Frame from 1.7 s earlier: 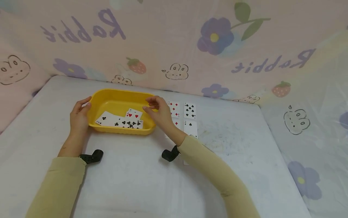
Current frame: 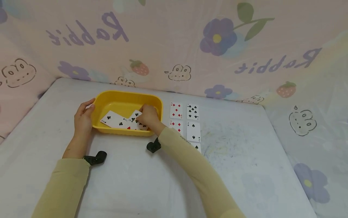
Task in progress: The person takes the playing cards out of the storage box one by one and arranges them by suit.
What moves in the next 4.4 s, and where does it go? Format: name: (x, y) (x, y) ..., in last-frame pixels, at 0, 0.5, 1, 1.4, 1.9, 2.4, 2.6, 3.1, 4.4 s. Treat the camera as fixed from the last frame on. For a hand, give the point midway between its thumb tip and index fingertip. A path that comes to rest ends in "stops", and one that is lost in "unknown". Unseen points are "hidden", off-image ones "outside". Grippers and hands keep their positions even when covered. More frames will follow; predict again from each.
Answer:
ten of clubs card: (138, 120) (142, 109) (152, 101) (166, 99) (191, 102) (205, 108) (206, 110) (207, 114) (207, 114)
right hand: (139, 115) (146, 98) (154, 92) (169, 91) (194, 95) (209, 101) (209, 103) (209, 108) (178, 94)

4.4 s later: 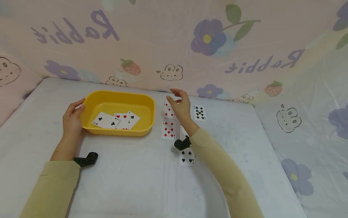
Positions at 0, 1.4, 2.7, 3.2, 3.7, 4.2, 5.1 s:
two of clubs card: (107, 121) (107, 121) (116, 116) (119, 107) (133, 99) (162, 101) (196, 118)
right hand: (170, 93) (103, 107) (113, 112) (120, 98) (135, 91) (165, 93) (199, 111)

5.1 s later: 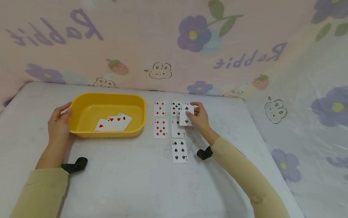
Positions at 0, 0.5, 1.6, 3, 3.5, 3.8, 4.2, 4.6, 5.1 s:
two of clubs card: (186, 115) (194, 126) stops
three of clubs card: (125, 120) (125, 120) (125, 120) (125, 120) (122, 119) (121, 118) (122, 118) (122, 117) (120, 112)
right hand: (190, 108) (198, 120) (187, 109) (128, 102) (122, 113) (122, 117) (122, 118) (121, 117) (121, 105)

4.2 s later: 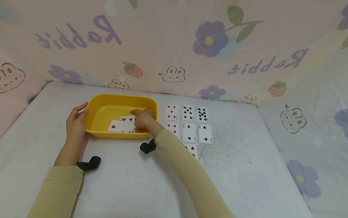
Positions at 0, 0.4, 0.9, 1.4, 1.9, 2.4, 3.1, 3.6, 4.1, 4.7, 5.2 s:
three of clubs card: (134, 120) (134, 118) (133, 114) (135, 107) (146, 107) (177, 122) (197, 146) (207, 154) (209, 157) stops
right hand: (134, 119) (134, 118) (134, 107) (138, 98) (150, 101) (179, 116) (198, 140) (209, 147) (213, 151) (204, 134) (181, 122)

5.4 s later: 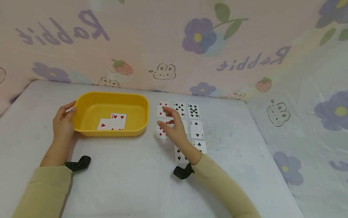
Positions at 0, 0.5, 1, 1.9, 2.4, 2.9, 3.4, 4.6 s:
four of hearts card: (118, 121) (118, 121) (118, 121) (120, 121) (119, 119) (120, 108) (133, 100) (193, 104)
right hand: (162, 115) (132, 111) (117, 108) (118, 121) (118, 115) (120, 100) (136, 92) (198, 98)

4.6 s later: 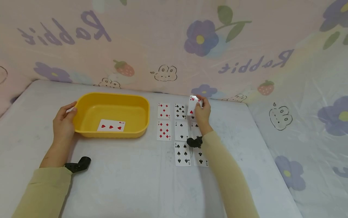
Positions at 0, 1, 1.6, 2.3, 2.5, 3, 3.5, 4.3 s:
four of hearts card: (194, 106) (209, 114) stops
right hand: (199, 100) (213, 111) (208, 106) (183, 98) (176, 98) (152, 104) (131, 111) (107, 121)

